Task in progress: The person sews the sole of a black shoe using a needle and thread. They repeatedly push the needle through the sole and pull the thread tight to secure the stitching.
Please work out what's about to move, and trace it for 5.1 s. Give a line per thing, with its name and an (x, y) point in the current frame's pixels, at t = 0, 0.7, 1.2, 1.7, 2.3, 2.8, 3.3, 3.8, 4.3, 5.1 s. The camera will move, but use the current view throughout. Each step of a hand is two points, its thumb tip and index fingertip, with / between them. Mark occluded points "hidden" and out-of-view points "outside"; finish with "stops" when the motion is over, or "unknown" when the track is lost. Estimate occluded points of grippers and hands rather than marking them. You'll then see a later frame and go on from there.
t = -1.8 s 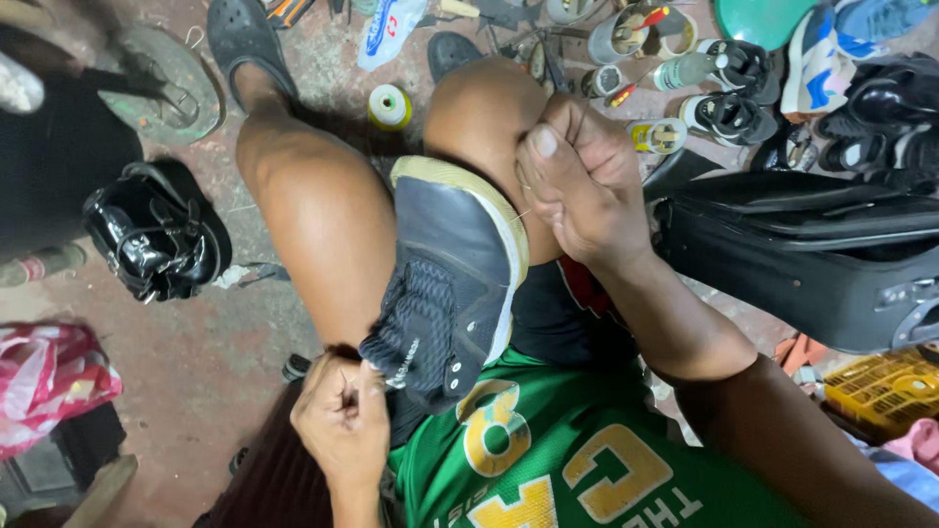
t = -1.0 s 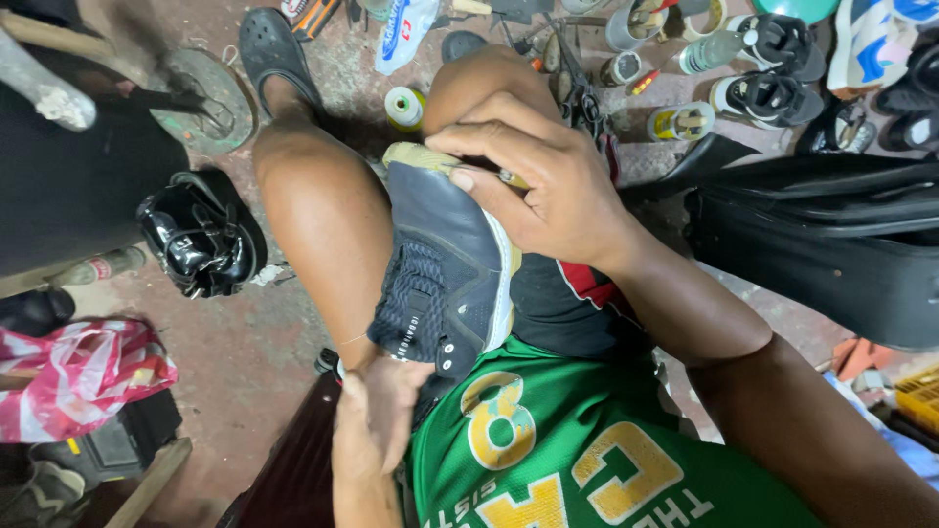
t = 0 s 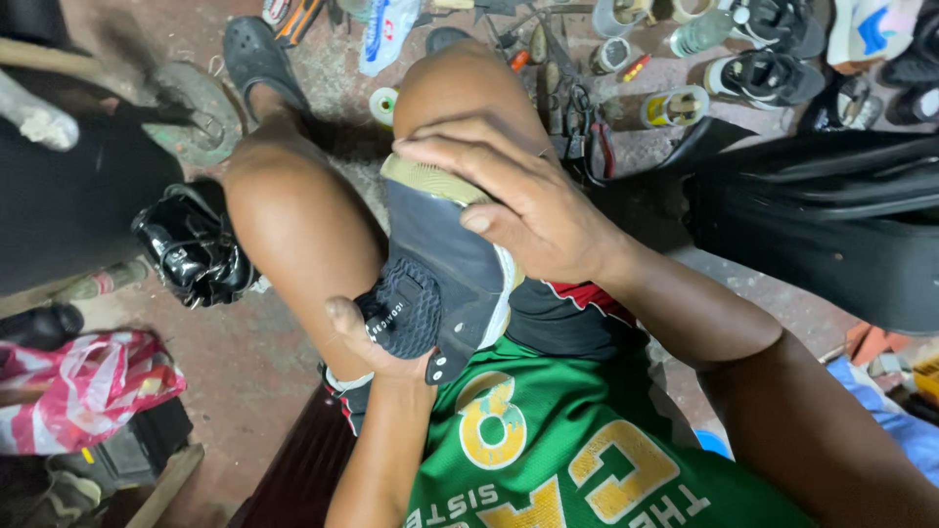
black shoe with tan sole: (440, 264) (427, 280) (427, 278) (433, 277) (442, 279) (447, 282) (450, 278) (455, 283) (454, 277) (449, 275)
wooden-handled sewing awl: (513, 209) (505, 239) (503, 240) (507, 234) (515, 236) (513, 233) (510, 229) (540, 229) (571, 228) (563, 245)
white sewing thread: hidden (510, 176) (510, 176) (510, 176) (510, 176) (510, 176) (510, 176) (510, 176) (322, 327) (367, 392)
left hand: (331, 313)/(415, 225) (304, 313)/(397, 228) (304, 314)/(400, 232) (317, 329)/(410, 242) (348, 348)/(418, 275) (376, 356)/(425, 289) (396, 349)/(434, 292) (370, 347)/(423, 293) (379, 369)/(353, 340) (357, 371)/(383, 366)
right hand: (483, 212)/(432, 149) (541, 247)/(505, 228) (540, 247)/(502, 225) (552, 256)/(514, 227) (559, 258)/(538, 246) (547, 251)/(532, 238) (546, 247)/(539, 243) (532, 246)/(533, 240) (545, 241)/(542, 225) (450, 399)/(459, 342)

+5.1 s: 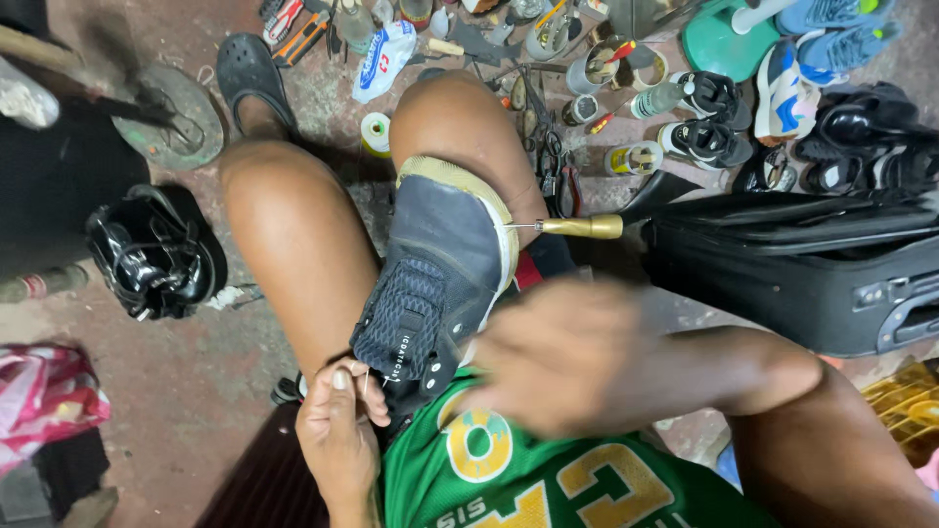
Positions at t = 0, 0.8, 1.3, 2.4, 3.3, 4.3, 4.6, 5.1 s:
black shoe with tan sole: (437, 286) (430, 268) (448, 276) (443, 277) (434, 264) (416, 241) (416, 242) (414, 249)
wooden-handled sewing awl: (575, 226) (575, 226) (575, 226) (619, 260) (583, 246) (560, 208) (553, 195) (567, 216)
white sewing thread: (374, 373) (373, 340) (338, 395) (330, 338) (573, 215) (539, 205) (528, 202) (543, 208)
left hand: (338, 377)/(364, 374) (368, 366)/(337, 337) (313, 433)/(319, 432) (439, 317)/(447, 288) (417, 284)/(429, 261) (420, 257)/(436, 233) (419, 256)/(434, 233) (321, 339)/(318, 316)
right hand: (460, 378)/(475, 320) (422, 308)/(408, 275) (445, 287)/(445, 252) (597, 272)/(598, 230) (589, 252)/(565, 240) (532, 211)/(540, 200) (529, 212)/(585, 201) (575, 218)/(630, 218)

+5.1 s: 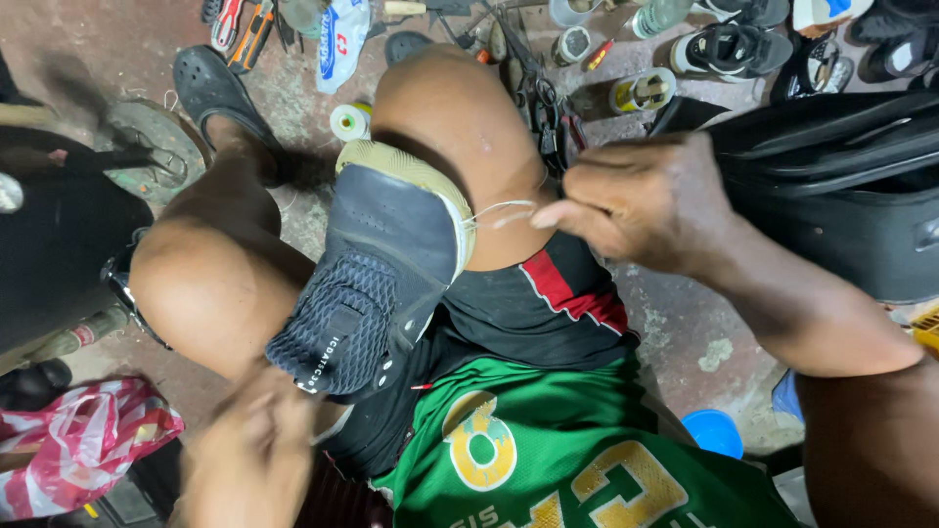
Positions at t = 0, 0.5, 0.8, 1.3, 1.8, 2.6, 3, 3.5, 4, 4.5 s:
black shoe with tan sole: (381, 267) (360, 243) (360, 243) (361, 263) (348, 265) (386, 264) (387, 257) (387, 259) (392, 262) (380, 271)
wooden-handled sewing awl: (520, 224) (541, 244) (534, 232) hidden hidden (529, 217) (528, 216) (524, 229) (534, 220) (501, 243)
white sewing thread: (502, 208) (491, 241) (481, 234) (500, 257) (493, 260) (276, 387) (468, 219) (494, 206) (511, 211) (495, 149)
left hand: (299, 383)/(294, 359) (477, 251)/(474, 232) (442, 270)/(427, 206) (531, 286)/(465, 180) (538, 291)/(451, 162) (254, 426)/(264, 472) (265, 423)/(265, 418) (348, 359)/(344, 358) (335, 355)/(321, 405) (360, 369)/(357, 350)
right hand: (537, 217)/(604, 203) (509, 275)/(548, 243) (497, 247)/(512, 226) (536, 207)/(530, 206) (630, 189)/(621, 162) (456, 258)/(474, 162) (455, 246)/(467, 168) (457, 265)/(463, 155) (477, 260)/(487, 181) (447, 236)/(474, 241)

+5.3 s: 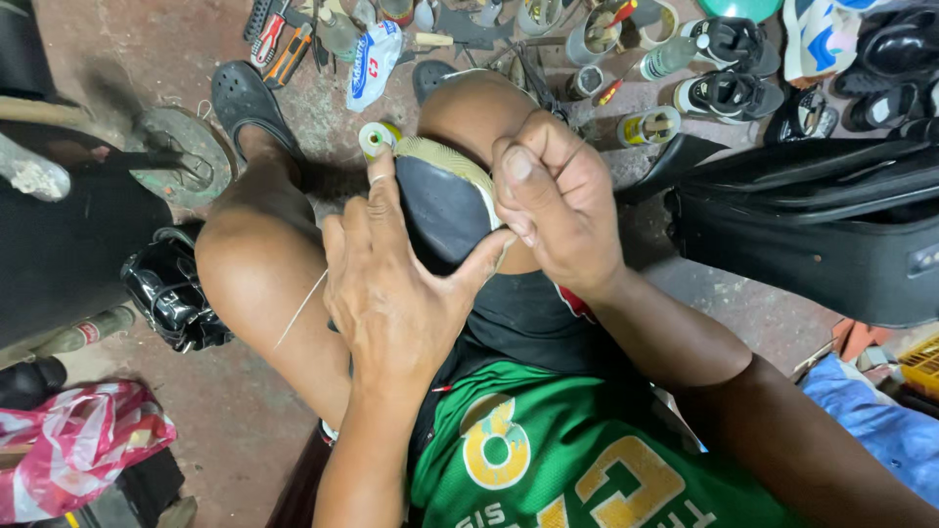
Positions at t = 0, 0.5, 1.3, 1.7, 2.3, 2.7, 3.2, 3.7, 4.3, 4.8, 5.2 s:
black shoe with tan sole: (428, 227) (442, 176) (440, 263) (459, 257) (462, 296) (447, 292) (452, 291) (448, 289) (448, 293) (444, 298) (454, 304)
wooden-handled sewing awl: (564, 165) (578, 114) (544, 193) (538, 187) (621, 218) (598, 237) (525, 254) (507, 256) (512, 252) (512, 254) (526, 258)
white sewing thread: (301, 308) (313, 286) (540, 201) stops
left hand: (502, 240)/(370, 149) (513, 229)/(389, 133) (399, 362)/(390, 366) (342, 301)/(393, 279) (311, 315)/(422, 265) (328, 315)/(418, 264) (313, 312)/(418, 253) (315, 316)/(427, 252) (320, 332)/(396, 272) (318, 330)/(328, 330) (343, 338)/(372, 324)
right hand: (519, 158)/(525, 189) (515, 102)/(528, 149) (508, 176)/(486, 152) (483, 184)/(463, 152) (651, 168)/(622, 184) (612, 200)/(585, 221) (556, 255)/(533, 238) (546, 257)/(512, 239) (549, 267)/(520, 237) (567, 265)/(517, 243) (570, 266)/(535, 250)

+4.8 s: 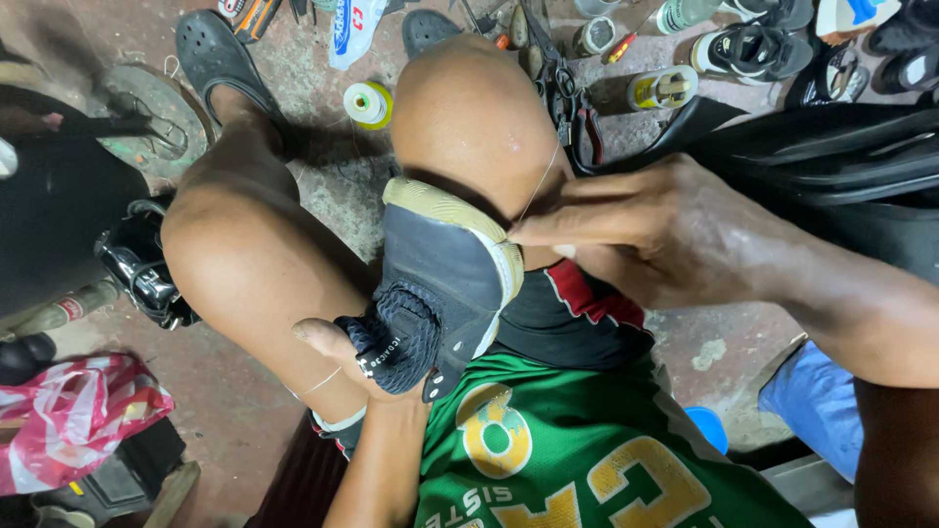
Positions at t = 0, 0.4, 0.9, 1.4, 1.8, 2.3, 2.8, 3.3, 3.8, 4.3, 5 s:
black shoe with tan sole: (437, 289) (449, 291) (449, 289) (424, 294) (453, 247) (454, 281) (453, 279) (448, 257) (435, 265) (440, 257) (425, 269)
wooden-handled sewing awl: (514, 241) (529, 244) (555, 241) (584, 238) (628, 236) (628, 236) (628, 236) (628, 236) (628, 236) (578, 248) (564, 251)
white sewing thread: (540, 183) (540, 183) (540, 183) (299, 404) (343, 382) (353, 368) (380, 365) (418, 342) (333, 381) (583, 195) (571, 196)
left hand: (302, 317)/(315, 315) (331, 323)/(364, 305) (331, 327)/(433, 268) (218, 442)/(236, 452) (396, 367)/(336, 335) (266, 421)/(221, 408) (340, 418)/(322, 422) (405, 360)/(410, 352) (448, 283)/(460, 282) (420, 267)/(433, 267) (407, 267)/(420, 266)
right hand: (576, 256)/(520, 231) (579, 256)/(540, 239) (555, 255)/(560, 245) (539, 270)/(546, 229) (402, 374)/(367, 323) (444, 283)/(418, 251) (449, 277)/(425, 246) (410, 330)/(374, 299) (473, 370)/(467, 294) (594, 253)/(580, 242) (597, 257)/(564, 242)

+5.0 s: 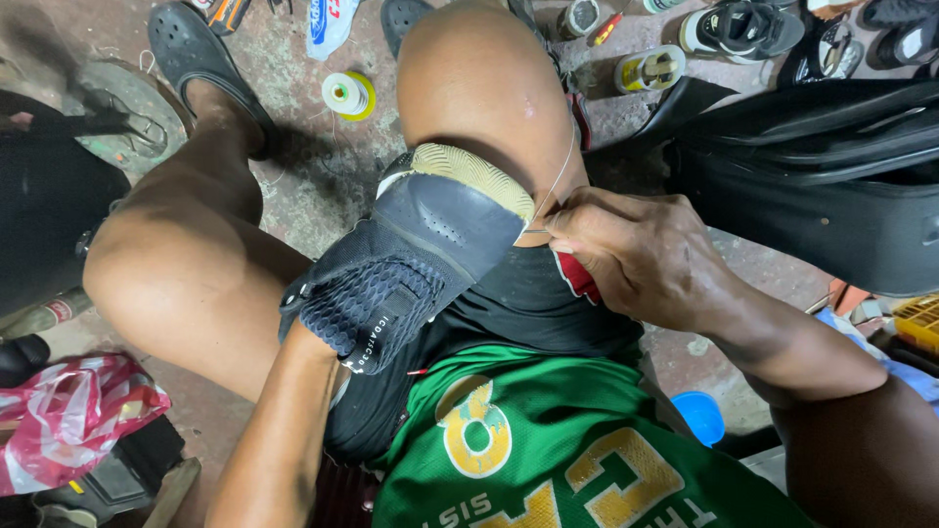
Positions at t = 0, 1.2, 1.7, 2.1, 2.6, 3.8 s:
black shoe with tan sole: (411, 257) (403, 247) (392, 258) (380, 244) stops
wooden-handled sewing awl: (546, 230) hidden hidden hidden (607, 224) (592, 233)
white sewing thread: (558, 176) (556, 157) (526, 214) (537, 220) (528, 205) (517, 255)
left hand: (391, 255)/(405, 253) (396, 250)/(409, 243) (371, 281)/(384, 270) (361, 339)/(340, 318) (498, 258)/(493, 247) (451, 290)/(456, 278)
right hand: (582, 236)/(546, 221) (503, 236)/(526, 218) (546, 215)/(620, 196) (558, 240)/(630, 223) (532, 283)/(548, 207) (554, 261)/(557, 269)

